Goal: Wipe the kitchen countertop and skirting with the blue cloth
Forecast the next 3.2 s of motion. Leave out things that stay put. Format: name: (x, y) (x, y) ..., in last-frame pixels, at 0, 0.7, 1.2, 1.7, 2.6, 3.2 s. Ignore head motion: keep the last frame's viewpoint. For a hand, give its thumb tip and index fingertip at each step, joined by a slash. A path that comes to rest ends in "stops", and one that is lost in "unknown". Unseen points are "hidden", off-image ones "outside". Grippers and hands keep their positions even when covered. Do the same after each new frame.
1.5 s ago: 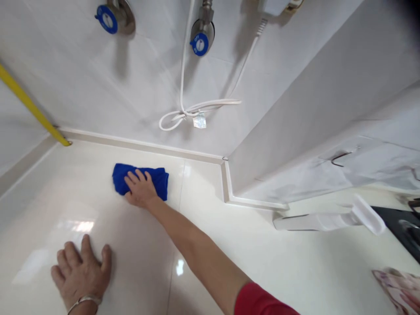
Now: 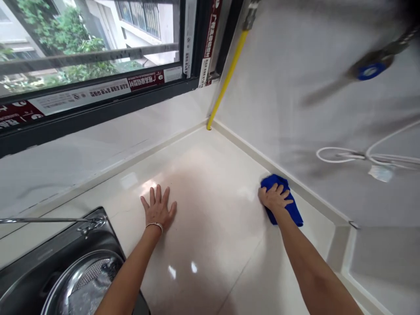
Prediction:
blue cloth: (281, 200) (195, 170) (225, 213) (259, 183) (221, 144) (182, 167)
left hand: (175, 202)/(168, 188) (171, 199)/(167, 187) (168, 196)/(166, 184) stops
right hand: (265, 189)/(276, 184) (184, 177)/(183, 164) (217, 231)/(210, 211) (244, 185)/(247, 173) (207, 141)/(212, 135) (169, 175)/(167, 163)

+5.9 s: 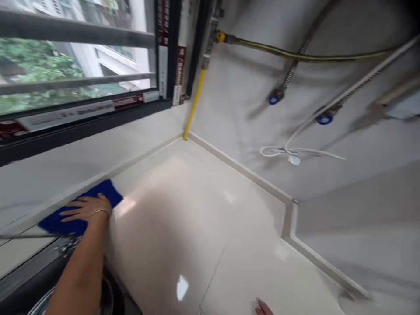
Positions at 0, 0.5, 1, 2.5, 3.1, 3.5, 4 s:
blue cloth: (81, 210) hidden hidden hidden (255, 216) (264, 206) (273, 200)

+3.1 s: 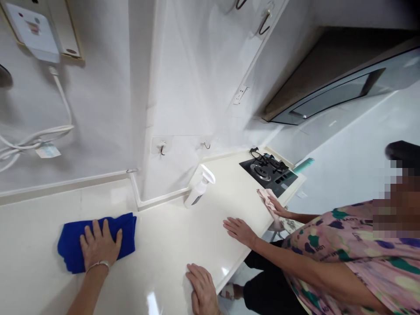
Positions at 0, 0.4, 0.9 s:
blue cloth: (97, 241) (106, 215) (115, 197)
left hand: (117, 230)/(104, 222) (121, 207)/(112, 199) (127, 193)/(127, 186)

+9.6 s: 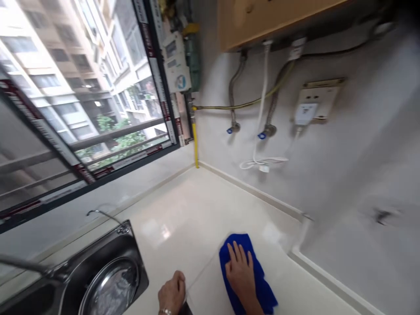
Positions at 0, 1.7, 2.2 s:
left hand: (177, 280)/(181, 282) (193, 278)/(198, 274) unknown

